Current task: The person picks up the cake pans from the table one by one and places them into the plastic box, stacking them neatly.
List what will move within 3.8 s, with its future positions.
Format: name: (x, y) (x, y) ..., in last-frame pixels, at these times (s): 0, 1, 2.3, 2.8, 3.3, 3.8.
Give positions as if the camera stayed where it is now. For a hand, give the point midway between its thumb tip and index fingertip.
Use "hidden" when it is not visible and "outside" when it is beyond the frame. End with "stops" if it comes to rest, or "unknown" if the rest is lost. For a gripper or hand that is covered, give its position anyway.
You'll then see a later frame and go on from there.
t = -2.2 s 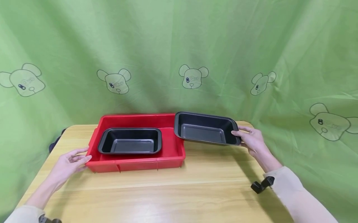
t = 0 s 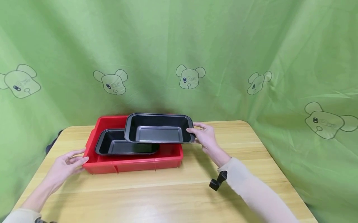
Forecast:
black rectangular cake pan: (160, 128) (141, 129) (131, 137) (129, 139) (129, 139) hidden
right hand: (197, 127) (179, 127) (168, 130) (166, 132) (165, 133) unknown

